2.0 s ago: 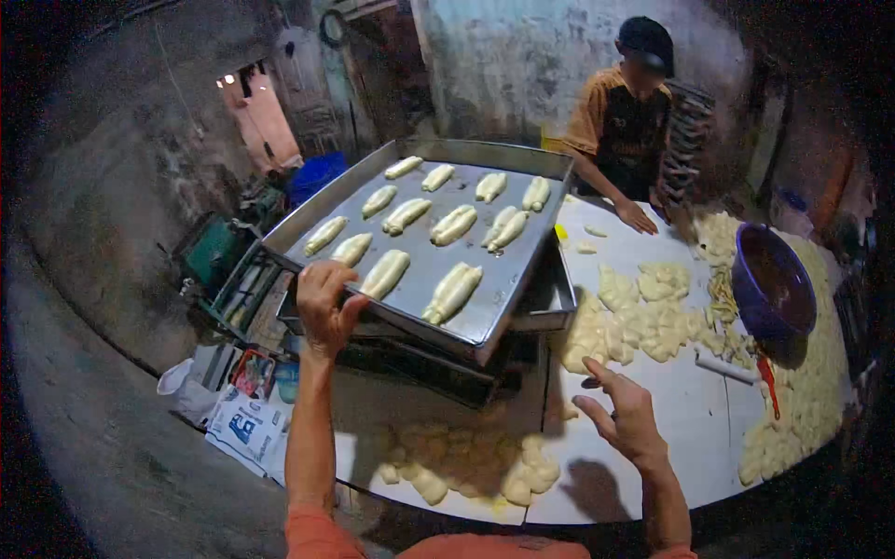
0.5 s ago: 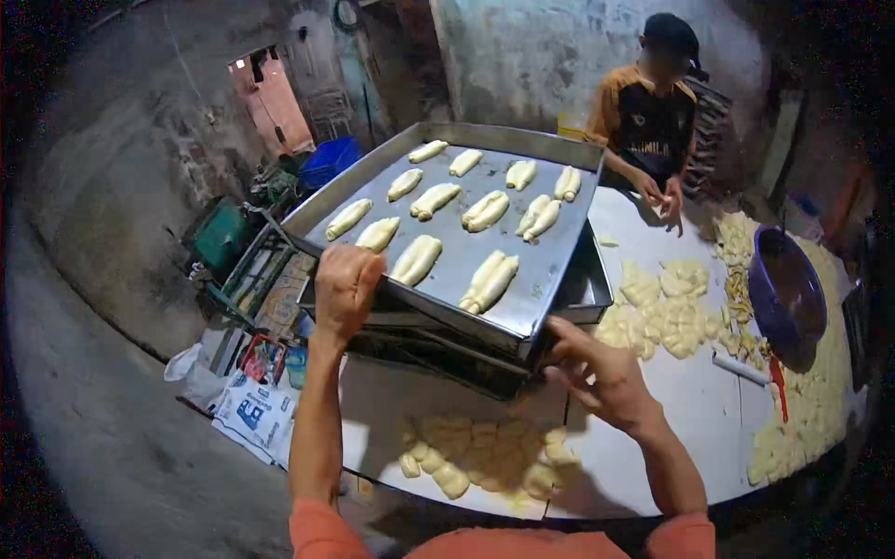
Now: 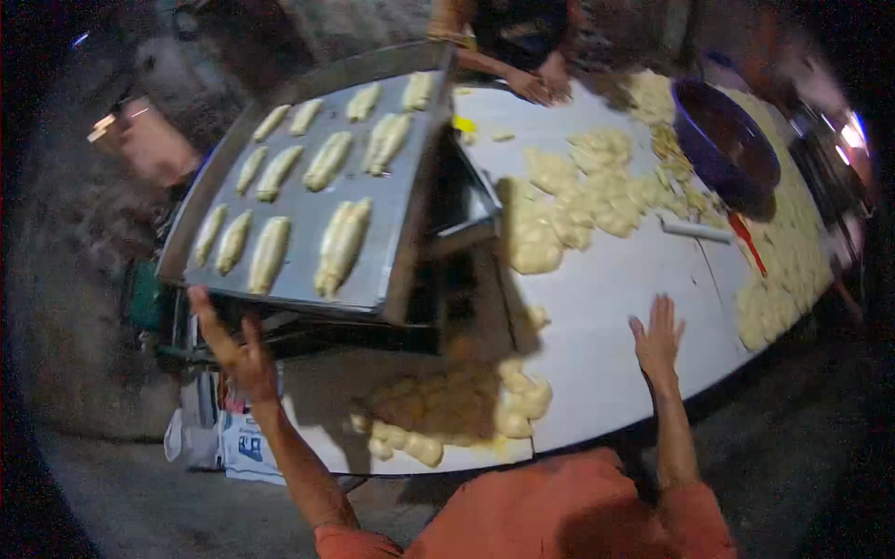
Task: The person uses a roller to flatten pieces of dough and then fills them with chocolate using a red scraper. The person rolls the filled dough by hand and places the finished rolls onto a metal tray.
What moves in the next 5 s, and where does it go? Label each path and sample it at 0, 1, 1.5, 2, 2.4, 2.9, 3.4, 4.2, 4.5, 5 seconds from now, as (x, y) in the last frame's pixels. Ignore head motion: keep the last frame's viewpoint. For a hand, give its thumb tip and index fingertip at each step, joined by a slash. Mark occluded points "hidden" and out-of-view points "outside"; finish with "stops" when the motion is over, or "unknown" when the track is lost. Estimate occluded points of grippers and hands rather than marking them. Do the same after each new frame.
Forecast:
red scraper: (745, 240) (745, 240) (737, 231) (742, 222) (741, 221) (746, 227) stops
pale dough piece: hidden hidden hidden hidden hidden hidden (725, 235) (673, 308) (613, 346) (613, 347)
left hand: (246, 317)/(204, 295) (613, 345)/(603, 328) (698, 298)/(691, 285) (710, 242)/(708, 234) (713, 249)/(708, 239) (696, 222)/(698, 214) (709, 228)/(715, 222) (647, 277)/(637, 264) (600, 345)/(592, 332) (628, 376)/(600, 339)
right hand: (627, 323)/(654, 297) (714, 284)/(715, 274) (740, 249)/(743, 245) (746, 242)/(747, 235) (740, 239)/(743, 235) (711, 237)/(714, 225) (721, 238)/(724, 225) (674, 309)/(667, 298) (620, 343)/(618, 336) (626, 398)/(620, 347)

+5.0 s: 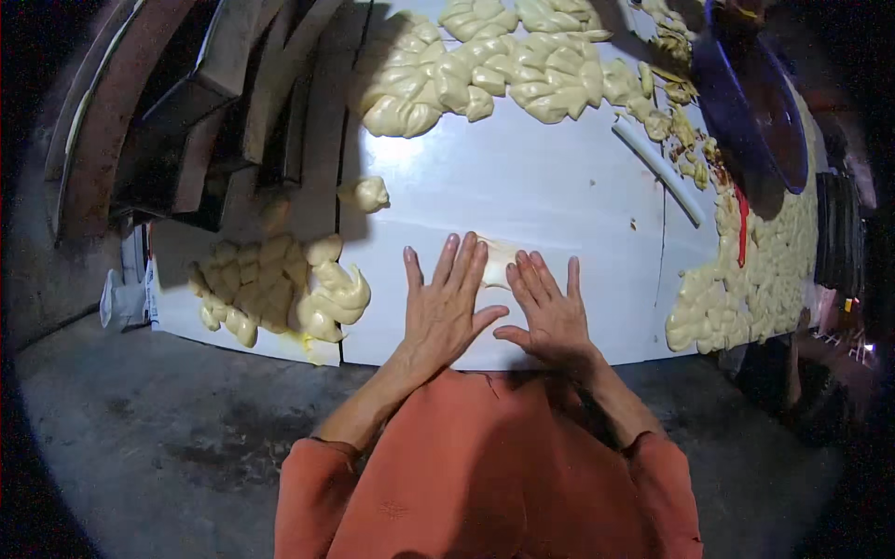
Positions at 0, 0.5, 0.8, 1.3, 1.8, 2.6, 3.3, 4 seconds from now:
white roller: (660, 169) (660, 169) (657, 159) (510, 271) (482, 193) (507, 311) (504, 227) (550, 149)
pale dough piece: (496, 263) (500, 265) (501, 264) (499, 242) stops
left hand: (504, 309)/(482, 246) (494, 329)/(479, 273) (511, 334)/(495, 282) (487, 301)/(463, 252) (469, 150)/(448, 104) (492, 331)/(479, 284) (473, 223)/(452, 177) (451, 182)/(442, 141)
right hand: (493, 333)/(509, 266) (536, 285)/(546, 242) (672, 193)/(685, 175) (535, 285)/(533, 243) (509, 178)/(512, 131) (535, 321)/(530, 291) (519, 196)/(521, 154) (560, 185)/(569, 152)

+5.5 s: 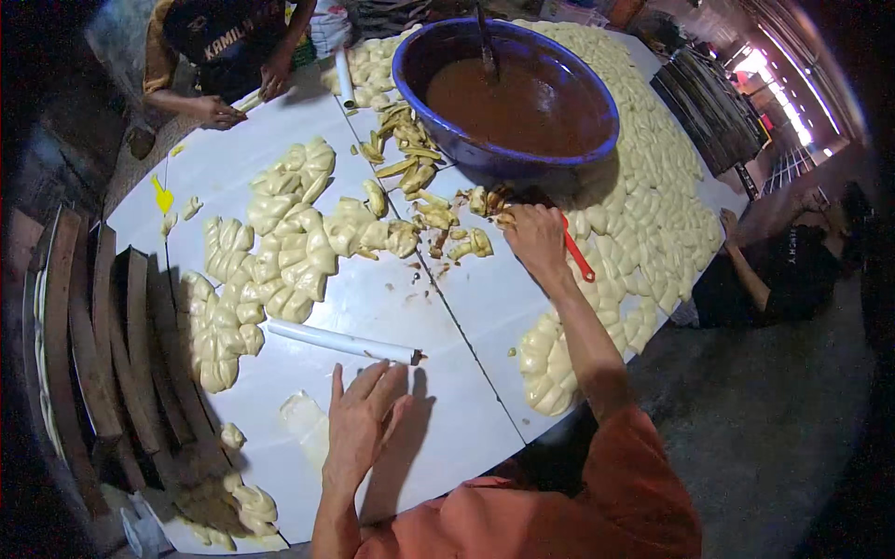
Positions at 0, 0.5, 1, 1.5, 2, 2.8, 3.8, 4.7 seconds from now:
chocolate-stained dough piece: (512, 221) (523, 254) (531, 302) (486, 367) (438, 381) (401, 412) (398, 409) (388, 402)
left hand: (402, 401)/(394, 370) (479, 322)/(482, 295) (508, 248)/(512, 246) (480, 341)/(464, 364) (440, 386)/(441, 376) (401, 412)/(355, 368) (446, 444)/(411, 409) (415, 443)/(376, 413)
right hand: (509, 226)/(510, 211) (532, 284)/(532, 269) (542, 343)/(537, 326) (499, 406)/(486, 400) (498, 297)/(505, 274) (413, 401)/(402, 385) (431, 450)/(409, 394) (410, 347)/(396, 322)

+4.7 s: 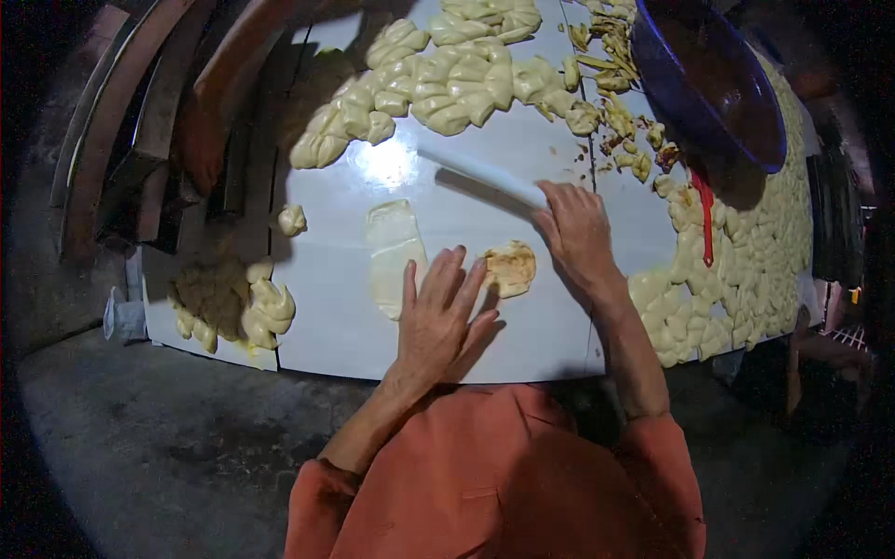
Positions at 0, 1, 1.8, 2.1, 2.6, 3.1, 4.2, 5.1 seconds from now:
red scraper: (706, 210) (706, 210) (706, 210) (706, 210) (706, 210) (706, 210) (706, 210) (725, 166)
white roller: (496, 179) (496, 217) (501, 236) (487, 185) (570, 168) stops
chocolate-stained dough piece: (508, 268) (508, 268) (508, 268) (508, 268) (507, 257) (507, 248) (500, 252) (500, 252)
left hand: (490, 316)/(475, 263) (477, 192)/(452, 139) (481, 251)/(458, 203) (465, 152)/(448, 114) (507, 231)/(490, 184) (515, 274)/(480, 216) (487, 292)/(453, 231) (461, 268)/(426, 222)
right hand: (536, 219)/(537, 188) (527, 243)/(526, 207) (527, 243)/(529, 198) (511, 187)/(511, 147) (492, 240)/(503, 179) (506, 276)/(518, 207) (626, 237)/(641, 218) (719, 190)/(722, 181)

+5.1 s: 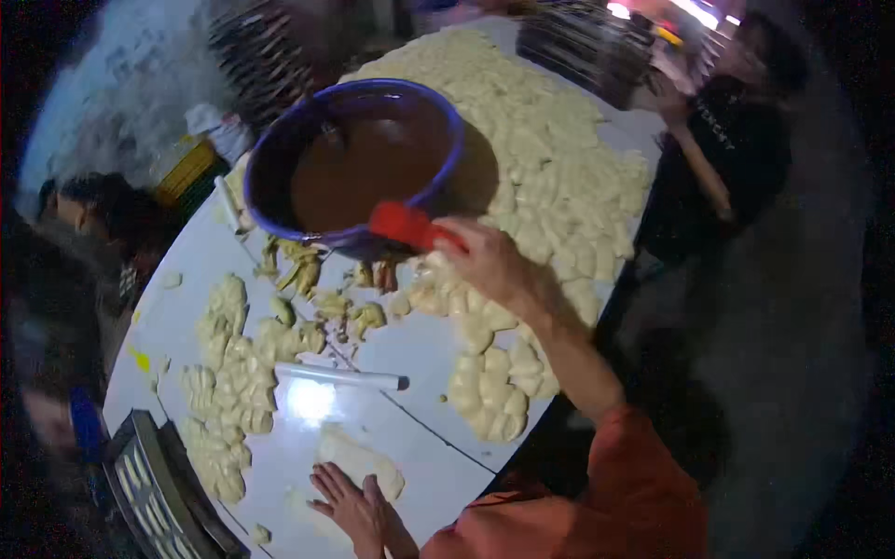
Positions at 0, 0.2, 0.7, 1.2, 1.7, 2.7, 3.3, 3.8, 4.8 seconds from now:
red scraper: (417, 229) (382, 177) (373, 210) (381, 200) (379, 262) (373, 452) (400, 445) (352, 212) (360, 207)
left hand: (367, 477)/(323, 468) (381, 503)/(333, 495) (377, 542)/(333, 555) (371, 546)/(334, 555) (368, 545)/(330, 553) (373, 534)/(332, 544) (384, 534)/(353, 531) (385, 544)/(370, 539) (384, 543)/(369, 541)
right hand: (435, 250)/(433, 235) (397, 182)/(396, 168) (387, 204)/(383, 195) (382, 199)/(396, 198) (386, 257)/(391, 251) (397, 444)/(384, 439) (413, 438)/(410, 423) (365, 216)/(374, 213) (371, 203)/(380, 203)

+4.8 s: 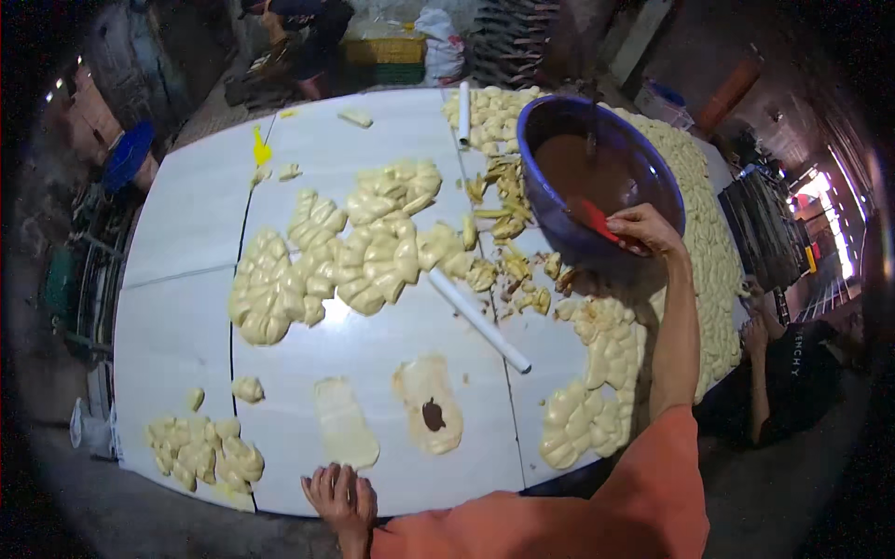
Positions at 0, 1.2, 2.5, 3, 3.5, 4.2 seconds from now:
red scraper: (598, 221) (378, 433) (667, 265) (617, 238) (587, 233) (635, 248)
left hand: (359, 482)/(348, 470) (398, 463)/(357, 417) (369, 484)/(356, 459) (364, 483)/(352, 461) (361, 484)/(352, 462) (356, 482)/(350, 461)
right hand: (610, 226)/(608, 230) (398, 442)/(407, 434) (654, 264)/(660, 269) (631, 254)/(629, 245) (608, 225)/(607, 219) (665, 264)/(656, 247)

